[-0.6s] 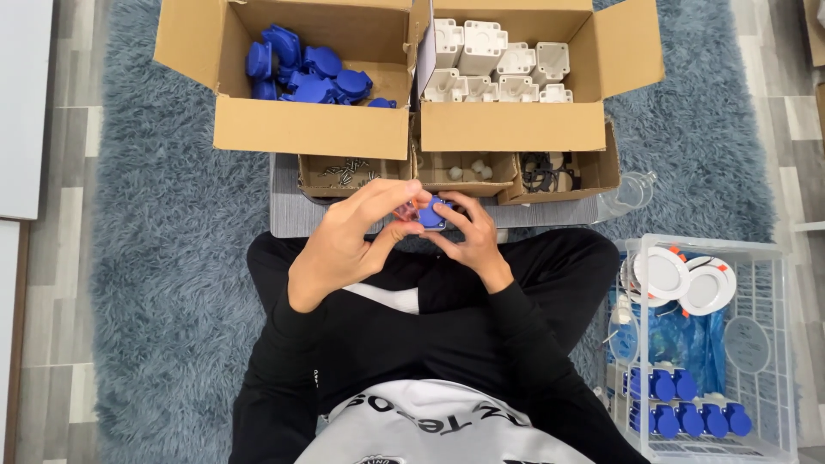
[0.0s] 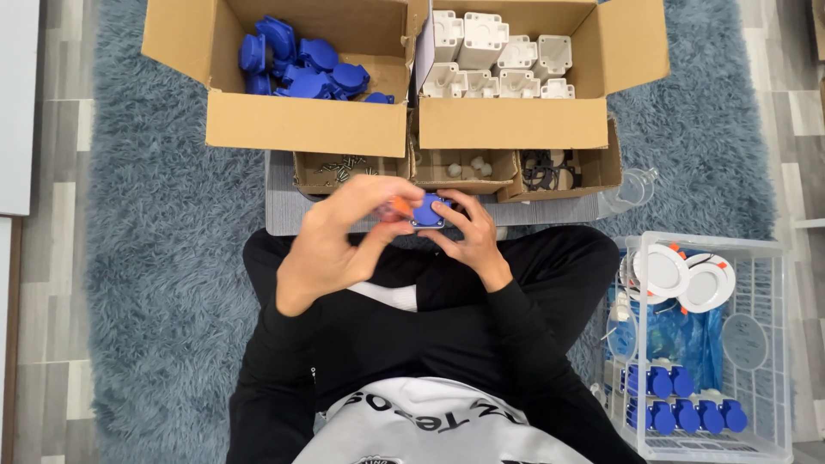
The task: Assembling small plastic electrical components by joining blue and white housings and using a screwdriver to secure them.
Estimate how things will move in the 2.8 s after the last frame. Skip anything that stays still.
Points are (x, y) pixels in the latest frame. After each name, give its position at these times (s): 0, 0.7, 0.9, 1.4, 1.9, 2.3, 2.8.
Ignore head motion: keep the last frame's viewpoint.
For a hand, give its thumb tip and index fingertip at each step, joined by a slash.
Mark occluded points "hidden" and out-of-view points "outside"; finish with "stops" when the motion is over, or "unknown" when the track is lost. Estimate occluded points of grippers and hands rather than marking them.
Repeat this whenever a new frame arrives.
orange-handled screwdriver: (400, 208) (266, 179) (298, 172) (269, 185) (232, 220) (229, 228) (241, 232)
small metal screw: hidden hidden hidden (331, 168) (345, 173) (357, 176) hidden
left hand: (409, 222)/(409, 186) (292, 179)/(216, 160) (320, 173)/(266, 149) (296, 183)/(213, 171) (246, 213)/(145, 235) (242, 220)/(145, 242) (253, 226)/(163, 249)
right hand: (421, 227)/(430, 202) (420, 225)/(431, 199) (420, 225)/(431, 199) (421, 224)/(432, 199) (422, 230)/(438, 196) (391, 210)/(398, 182) (366, 183)/(360, 168)

